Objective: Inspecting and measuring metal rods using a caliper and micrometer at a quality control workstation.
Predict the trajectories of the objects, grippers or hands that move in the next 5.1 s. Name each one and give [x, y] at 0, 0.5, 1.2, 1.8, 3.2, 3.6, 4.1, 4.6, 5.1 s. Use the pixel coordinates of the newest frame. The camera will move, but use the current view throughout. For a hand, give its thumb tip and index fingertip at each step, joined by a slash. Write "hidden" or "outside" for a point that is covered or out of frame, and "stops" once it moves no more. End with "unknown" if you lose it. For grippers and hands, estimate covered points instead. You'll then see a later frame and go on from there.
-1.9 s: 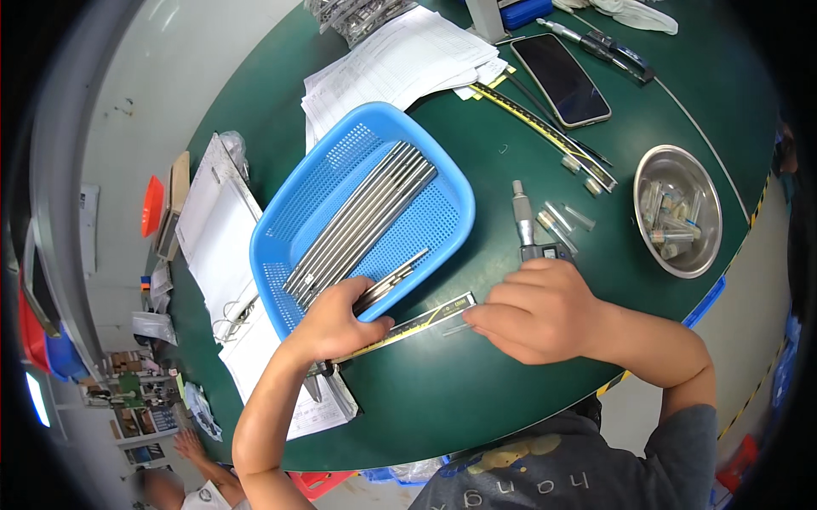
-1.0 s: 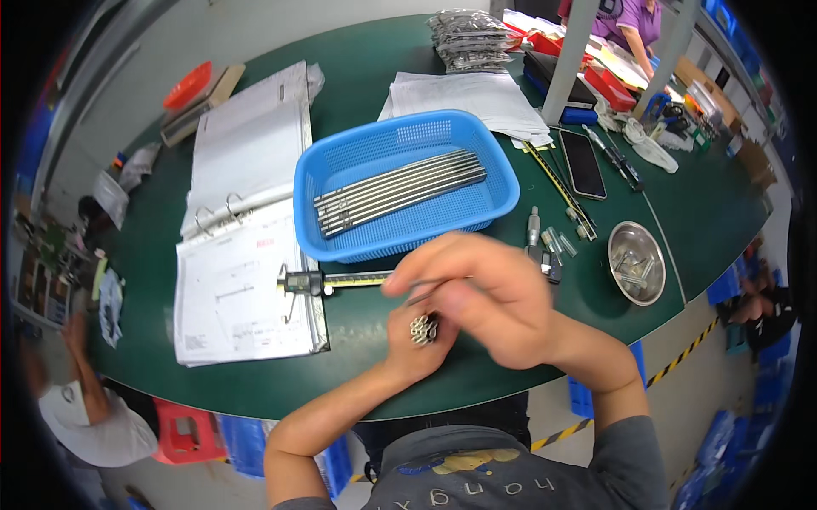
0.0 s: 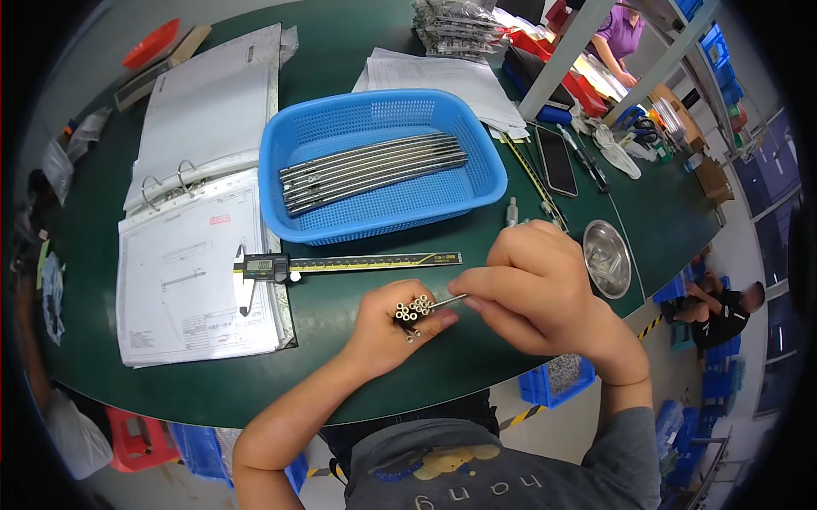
bundle of metal rods: [412, 312] [418, 321] [428, 328] [426, 328] [428, 320] [425, 320] [426, 322] [428, 326] [421, 324]
thin steel pin gauge: [448, 301] [419, 354] [449, 305] [441, 305] [444, 292] [425, 297] [431, 295] [430, 302] [435, 302]
left hand: [452, 318]/[429, 313] [453, 329]/[441, 322] [450, 331]/[434, 318] [452, 321]/[426, 319] [438, 314]/[420, 313] [438, 319]/[423, 310] [435, 322]/[422, 313] [429, 328]/[421, 314] [435, 323]/[421, 314]
right hand: [481, 294]/[477, 286] [441, 334]/[443, 319] [491, 299]/[490, 289] [482, 304]/[486, 289] [480, 279]/[465, 270] [438, 292]/[442, 275] [438, 298]/[444, 275] [440, 304]/[444, 282] [446, 303]/[451, 282]

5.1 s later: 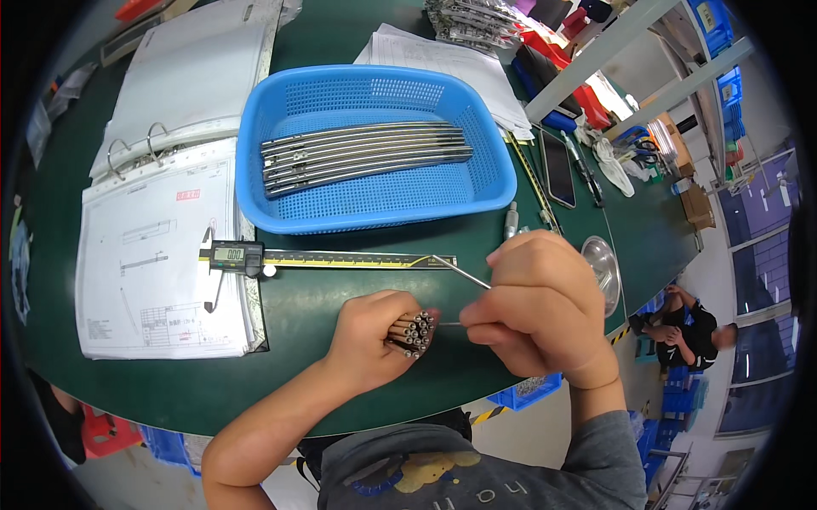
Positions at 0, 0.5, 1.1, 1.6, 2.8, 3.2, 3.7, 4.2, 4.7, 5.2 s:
thin steel pin gauge: [461, 272] [438, 283] [469, 272] [419, 287] [420, 272] [418, 279] [448, 278] [430, 289] [428, 285] [431, 282]
right hand: [461, 324]/[475, 304] [445, 329]/[454, 310] [463, 325]/[480, 310] [437, 325]/[447, 315] [441, 312]/[445, 302] [435, 319]/[440, 307] [454, 322]/[469, 308] [441, 331]/[455, 317] stops

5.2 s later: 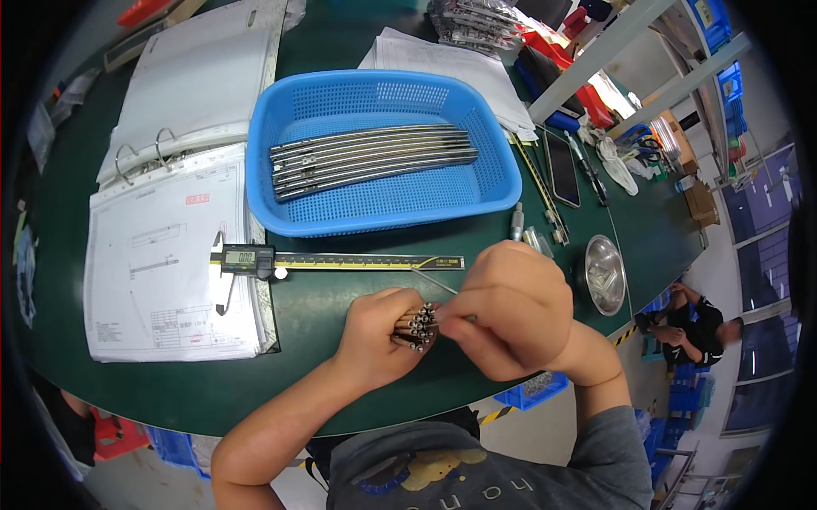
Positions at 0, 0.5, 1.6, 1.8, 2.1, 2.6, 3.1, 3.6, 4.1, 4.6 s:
thin steel pin gauge: [456, 320] [455, 341] [453, 342] [451, 319] [453, 325] [450, 313] [454, 330] [453, 307] [448, 319] [448, 320]
thin steel pin gauge: [435, 282] [434, 296] [430, 300] [436, 279] [424, 290] [423, 275] [425, 292] [431, 269] [421, 280] [423, 281]
right hand: [448, 324]/[455, 310] [441, 334]/[451, 321] [442, 340]/[447, 325] [447, 321]/[456, 308] [439, 329]/[443, 314] [437, 319]/[445, 303] [437, 330]/[440, 319] [443, 315]/[450, 303] [434, 323]/[440, 304] [437, 323]/[438, 310]

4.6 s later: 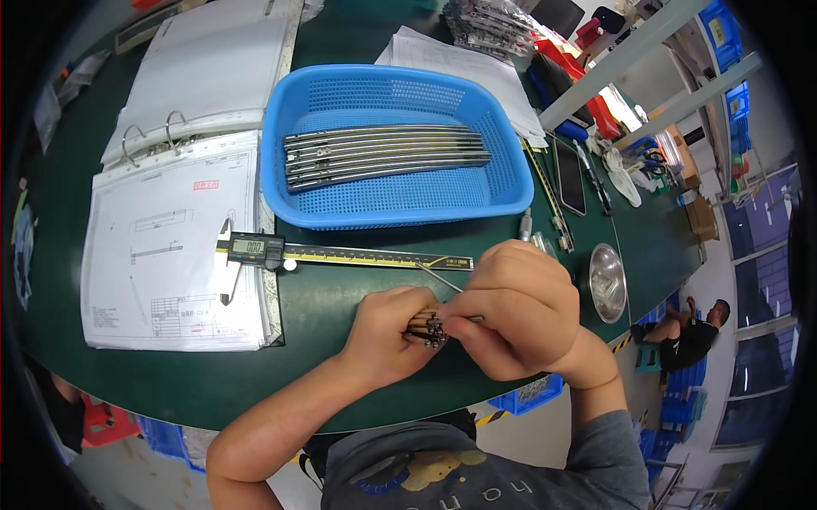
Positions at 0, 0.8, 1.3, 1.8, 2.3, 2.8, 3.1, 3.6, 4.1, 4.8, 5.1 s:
bundle of metal rods: [428, 329] [420, 321] [450, 298] [464, 283] [435, 318] [422, 325] [449, 315] [489, 290] [434, 328] stops
thin steel pin gauge: [465, 319] [458, 322] [487, 300] [493, 258] [469, 288] [460, 297] [459, 296] [467, 300] [477, 304] [471, 304] [468, 303]
left hand: [446, 330]/[429, 319] [444, 321]/[429, 314] [462, 306]/[442, 302] [465, 303]/[452, 292] [447, 315]/[444, 309] [447, 316]/[430, 316] [448, 326]/[437, 310] [467, 318]/[452, 303] [445, 329]/[434, 319] stops
right hand: [452, 322]/[455, 308] [458, 314]/[462, 306] [491, 314]/[507, 312] [505, 280]/[523, 281] [487, 272]/[476, 266] [474, 289]/[478, 279] [475, 285]/[478, 278] [524, 255]/[513, 247] [487, 300]/[493, 295] [473, 305]/[482, 302] [478, 301]/[487, 298]

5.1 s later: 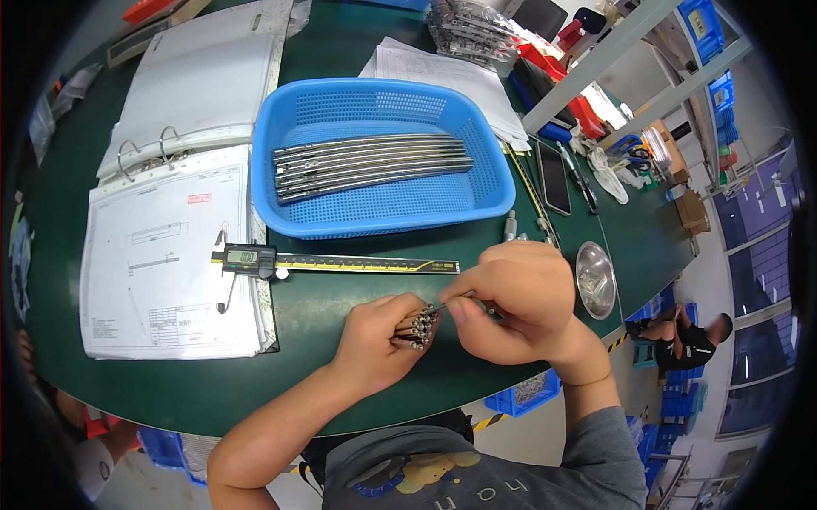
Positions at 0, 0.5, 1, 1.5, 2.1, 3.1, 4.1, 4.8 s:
bundle of metal rods: [416, 329] [420, 329] [418, 326] [420, 328] [420, 328] [422, 332] [366, 321] [339, 314]
left hand: [432, 326]/[418, 321] [428, 332]/[420, 319] [430, 331]/[419, 320] [428, 335]/[418, 321] [426, 334]/[418, 321] [426, 334]/[421, 320] [387, 321]/[378, 321] [365, 316]/[365, 311]
right hand: [459, 300]/[467, 296] [463, 302]/[461, 297] [464, 308]/[473, 301] [465, 310]/[469, 308] [459, 314]/[464, 308] [453, 311]/[444, 307] [442, 320]/[442, 308] [379, 346]/[393, 335]

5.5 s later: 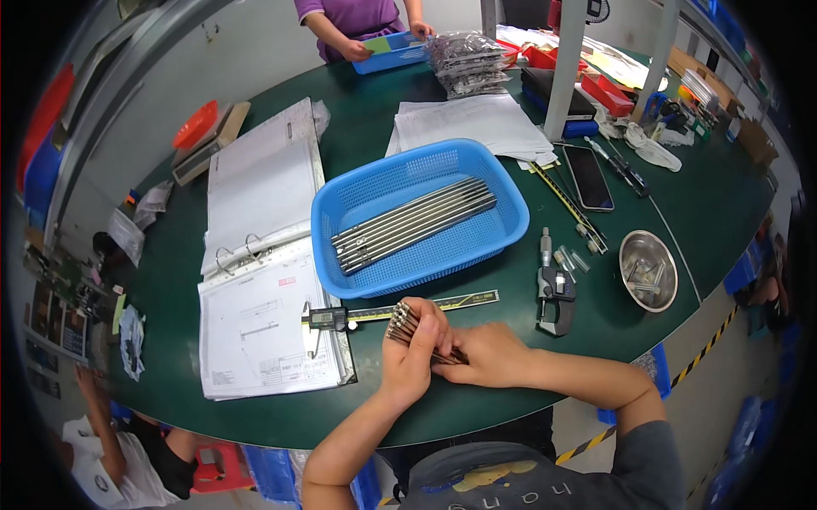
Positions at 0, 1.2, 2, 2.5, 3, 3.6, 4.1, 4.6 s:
bundle of metal rods: [419, 335] [444, 339] [436, 344] [434, 347] [440, 344] [467, 332] [467, 330] [446, 344]
thin steel pin gauge: hidden [455, 322] [452, 320] [440, 319] [436, 321] [452, 310] [454, 314] [433, 328]
left hand: [432, 318]/[431, 324] [464, 333]/[453, 321] [455, 337]/[446, 329] [454, 339]/[446, 332] [458, 337]/[450, 326] [477, 334]/[467, 318] [475, 333]/[464, 318] [462, 339]/[453, 320]
right hand: [438, 368]/[451, 354] [462, 319]/[459, 306] [463, 307]/[454, 299] [455, 312]/[449, 302] [451, 317]/[442, 310] [466, 301]/[459, 295] [468, 308]/[460, 303] [447, 323]/[433, 315]

